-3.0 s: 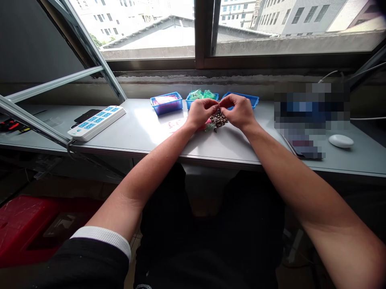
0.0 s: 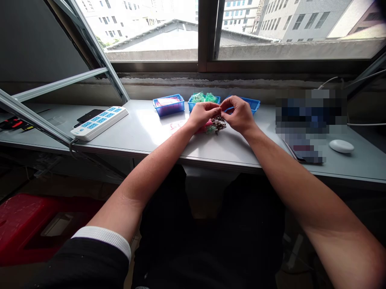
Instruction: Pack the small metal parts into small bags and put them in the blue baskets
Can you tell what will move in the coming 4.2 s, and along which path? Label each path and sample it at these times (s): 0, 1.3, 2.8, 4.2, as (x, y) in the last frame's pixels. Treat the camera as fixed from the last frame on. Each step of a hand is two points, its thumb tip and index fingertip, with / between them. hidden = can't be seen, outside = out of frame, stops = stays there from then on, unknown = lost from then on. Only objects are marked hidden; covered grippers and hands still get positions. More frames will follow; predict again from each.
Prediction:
small clear bag with metal parts: (220, 109) (220, 109) (220, 109) (236, 104)
left hand: (221, 110)/(221, 108) (217, 110)/(221, 108) (216, 113)/(221, 108) (214, 119)/(220, 118)
right hand: (222, 113)/(221, 110) (222, 112)/(219, 110) (221, 113)/(220, 111) (231, 99)/(238, 101)

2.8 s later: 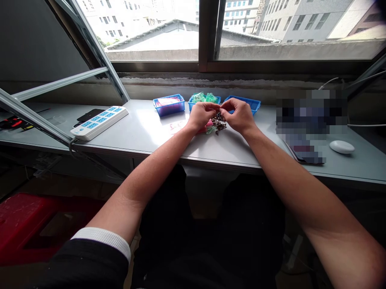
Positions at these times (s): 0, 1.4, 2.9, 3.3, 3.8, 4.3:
small clear bag with metal parts: (220, 109) (237, 104) hidden hidden hidden hidden
left hand: (217, 113)/(222, 108) (214, 120)/(221, 118) (212, 127)/(218, 109) (215, 122)/(218, 111) (221, 111)/(223, 115) (218, 112)/(222, 110)
right hand: (222, 113)/(220, 111) (232, 99)/(238, 102) (222, 122)/(223, 121) (225, 122)/(223, 118) (221, 114)/(224, 112) (222, 114)/(223, 111)

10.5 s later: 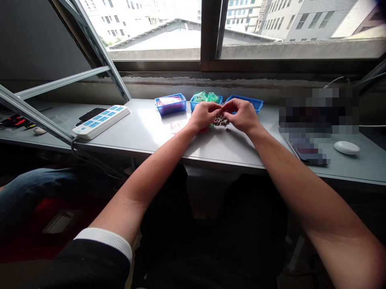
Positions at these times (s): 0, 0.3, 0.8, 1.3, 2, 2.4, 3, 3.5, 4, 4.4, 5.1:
small clear bag with metal parts: (222, 110) (223, 109) (238, 104) hidden hidden hidden hidden hidden hidden hidden hidden
small clear bag with metal parts: hidden hidden hidden hidden hidden (223, 117) (224, 112) stops
left hand: (221, 111)/(224, 110) (217, 113)/(224, 111) (224, 119)/(225, 115) (219, 122)/(224, 119) (215, 122)/(224, 121) (218, 118)/(224, 118) (218, 112)/(223, 110) (216, 109)/(224, 107) (219, 112)/(223, 104) (220, 108)/(222, 104) (217, 113)/(223, 111)
right hand: (224, 114)/(222, 111) (225, 112)/(224, 110) (233, 101)/(237, 100) (243, 98)/(243, 99) (228, 120)/(220, 119) (230, 119)/(222, 118) (229, 114)/(224, 112) (224, 111)/(224, 109) stops

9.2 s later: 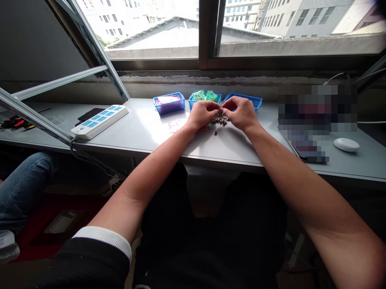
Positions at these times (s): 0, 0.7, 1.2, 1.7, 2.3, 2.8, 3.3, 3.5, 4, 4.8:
small clear bag with metal parts: (221, 108) (236, 99) hidden hidden hidden hidden hidden hidden hidden hidden
small clear bag with metal parts: hidden hidden hidden (220, 117) (223, 109) (222, 108) stops
left hand: (216, 112)/(221, 109) (218, 111)/(221, 107) (216, 119)/(219, 118) (215, 119)/(220, 118) (218, 114)/(224, 112) (218, 111)/(223, 108) (221, 107)/(223, 107) (225, 107)/(223, 111) (218, 112)/(223, 109) (220, 110)/(222, 110)
right hand: (222, 111)/(222, 110) (231, 98)/(235, 100) (223, 109)/(226, 111) (226, 121)/(217, 118) (224, 111)/(225, 108) (224, 115)/(224, 109) (222, 111)/(222, 108) (219, 111)/(223, 107) (218, 112)/(222, 109) (221, 113)/(220, 110)

